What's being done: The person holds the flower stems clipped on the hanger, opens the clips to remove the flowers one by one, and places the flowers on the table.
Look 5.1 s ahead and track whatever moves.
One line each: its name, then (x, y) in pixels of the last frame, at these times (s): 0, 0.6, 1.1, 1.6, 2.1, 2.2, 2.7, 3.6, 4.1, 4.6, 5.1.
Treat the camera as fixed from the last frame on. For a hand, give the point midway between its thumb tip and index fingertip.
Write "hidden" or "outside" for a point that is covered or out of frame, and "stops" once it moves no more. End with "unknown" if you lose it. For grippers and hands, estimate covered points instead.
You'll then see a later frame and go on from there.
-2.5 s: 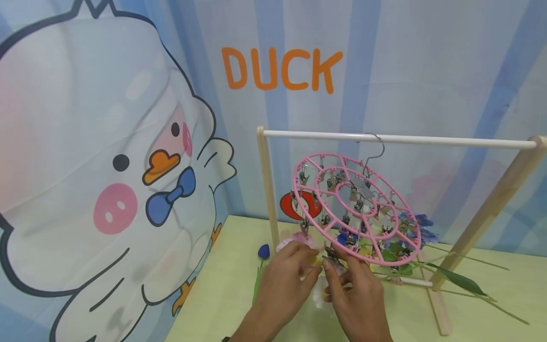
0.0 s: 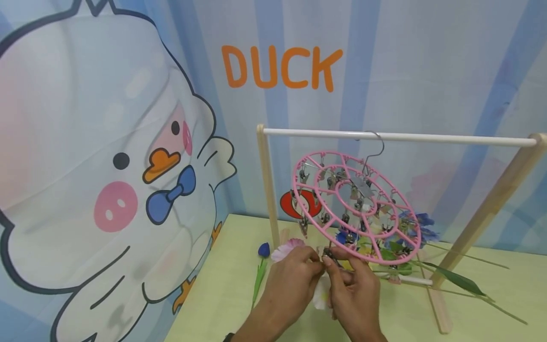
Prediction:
pink artificial flower: (286, 246) (283, 247) (276, 250) (267, 253) (254, 256) (251, 256) (242, 259) (234, 269) (239, 272) (243, 274) (248, 275)
left hand: (320, 262) (315, 262) (308, 263) (298, 267) (285, 269) (283, 269) (273, 270) (263, 278) (267, 281) stops
right hand: (321, 248) (321, 246) (322, 244) (324, 244) (326, 244) (326, 244) (328, 242) (329, 244) (333, 251) (336, 258) (338, 257)

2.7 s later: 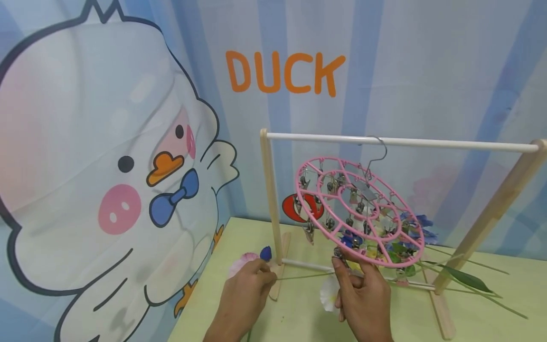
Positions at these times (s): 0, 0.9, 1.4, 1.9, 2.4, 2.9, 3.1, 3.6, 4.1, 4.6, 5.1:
pink artificial flower: (244, 262) (235, 273) (242, 276) (247, 277) (255, 276) (265, 272) (271, 271) (283, 266) (295, 262) (296, 270) (296, 271)
left hand: (275, 274) (265, 281) (268, 285) (270, 288) (270, 289) (275, 288) (279, 288) (288, 284) (293, 283) (292, 290) (291, 290)
right hand: (330, 246) (330, 248) (335, 254) (338, 262) (339, 261) (340, 260) (339, 261) (338, 260) (336, 259) stops

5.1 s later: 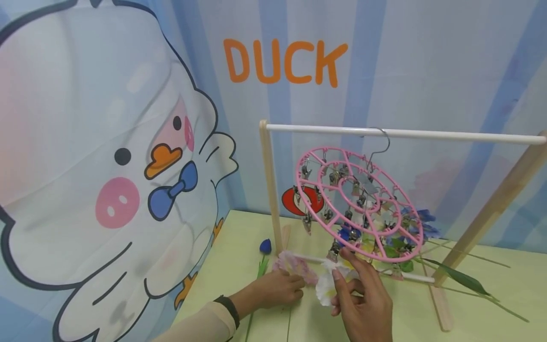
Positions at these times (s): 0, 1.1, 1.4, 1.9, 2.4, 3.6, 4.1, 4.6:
pink artificial flower: (295, 266) (279, 261) stops
left hand: (291, 283) (300, 270) (304, 269) (307, 263) (308, 261) (320, 260) (329, 264) (336, 266)
right hand: (332, 254) (332, 255) (335, 256) (339, 261) (351, 263) (379, 266) (371, 262) (361, 258)

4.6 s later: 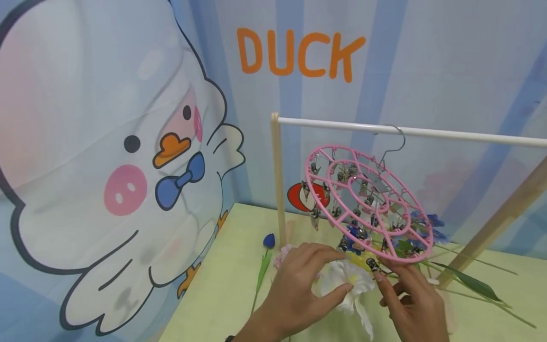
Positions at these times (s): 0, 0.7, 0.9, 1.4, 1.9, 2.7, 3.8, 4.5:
white artificial flower: (348, 282) (348, 282) (348, 282) (332, 280) (328, 279) (333, 304) (331, 311) (330, 314)
left hand: (343, 265) (348, 265) (349, 266) (344, 263) (335, 262) (329, 263) (333, 267) (335, 266)
right hand: (368, 257) (361, 256) (358, 256) (348, 255) (342, 253) (335, 254) stops

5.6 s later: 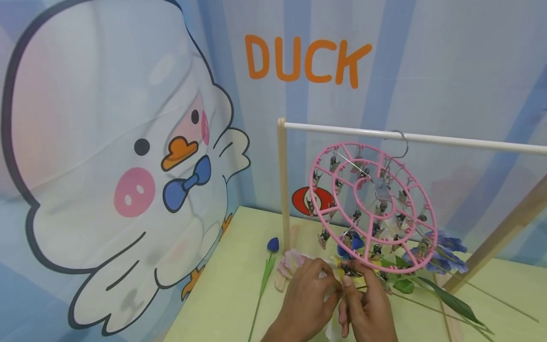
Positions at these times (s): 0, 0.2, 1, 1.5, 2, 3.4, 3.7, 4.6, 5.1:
white artificial flower: (332, 327) (331, 328) (319, 330) (308, 332) (301, 336) (295, 284) (297, 278) (301, 264) (303, 261)
left hand: (335, 281) (334, 282) (322, 292) (312, 296) (306, 302) (302, 300) (301, 297) (302, 283) (305, 280)
right hand: (339, 259) (339, 258) (344, 254) (347, 255) (352, 255) (374, 258) (376, 258) (366, 258) (368, 258)

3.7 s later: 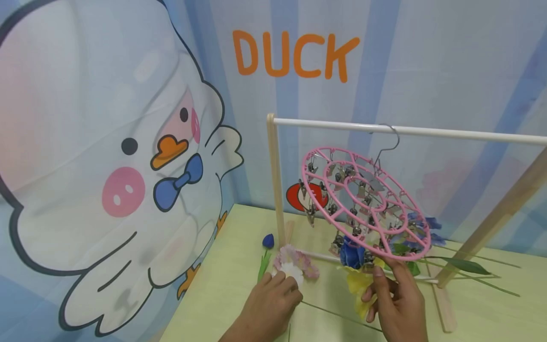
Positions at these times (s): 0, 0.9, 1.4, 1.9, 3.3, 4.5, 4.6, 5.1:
white artificial flower: (291, 274) (295, 259) (298, 257) (305, 255) (322, 254) (336, 264) stops
left hand: (296, 291) (297, 278) (299, 275) (309, 276) (325, 279) (336, 286) stops

